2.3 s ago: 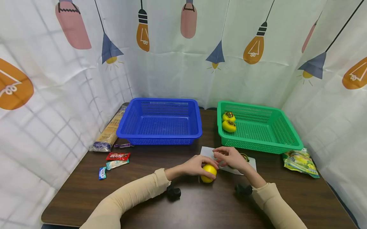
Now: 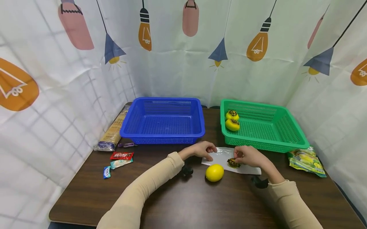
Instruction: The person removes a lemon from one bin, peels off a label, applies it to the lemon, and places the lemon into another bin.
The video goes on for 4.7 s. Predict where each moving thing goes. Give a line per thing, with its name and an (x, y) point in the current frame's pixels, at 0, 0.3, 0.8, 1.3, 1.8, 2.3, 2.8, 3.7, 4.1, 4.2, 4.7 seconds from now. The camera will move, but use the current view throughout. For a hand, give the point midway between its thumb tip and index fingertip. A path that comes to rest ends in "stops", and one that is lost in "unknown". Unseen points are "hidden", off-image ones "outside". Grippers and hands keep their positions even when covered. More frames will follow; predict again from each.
black and gold sticker label: (233, 163) (227, 160) (217, 171) (217, 172) (215, 172) (215, 172) (215, 172) stops
left hand: (209, 158) (212, 152) (208, 161) (209, 169) (209, 170) (209, 171) (212, 174) (211, 174) (203, 161) (202, 157) (201, 151)
right hand: (230, 161) (222, 159) (213, 167) (212, 169) (211, 170) (212, 169) (207, 168) (208, 164) (204, 172) stops

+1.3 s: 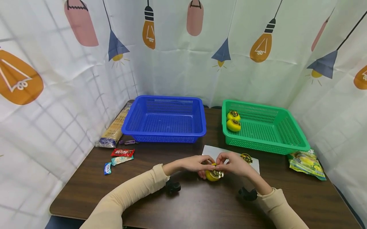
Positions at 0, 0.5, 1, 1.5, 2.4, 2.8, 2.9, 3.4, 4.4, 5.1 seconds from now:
yellow lemon: (214, 172) (214, 172) (215, 172) (214, 171) (214, 172) (215, 172) (215, 172) (214, 170) (241, 111) (234, 123)
black and gold sticker label: (217, 172) (215, 172) (216, 172) (215, 171) (215, 170) (216, 171) (217, 171) (216, 169) (244, 109) (235, 120)
left hand: (210, 168) (209, 169) (209, 170) (212, 174) (211, 174) (204, 160) (203, 157) (202, 150) (202, 155) (202, 158)
right hand: (212, 169) (211, 169) (212, 169) (207, 167) (208, 164) (204, 171) (203, 173) (204, 171) (235, 109) (227, 122)

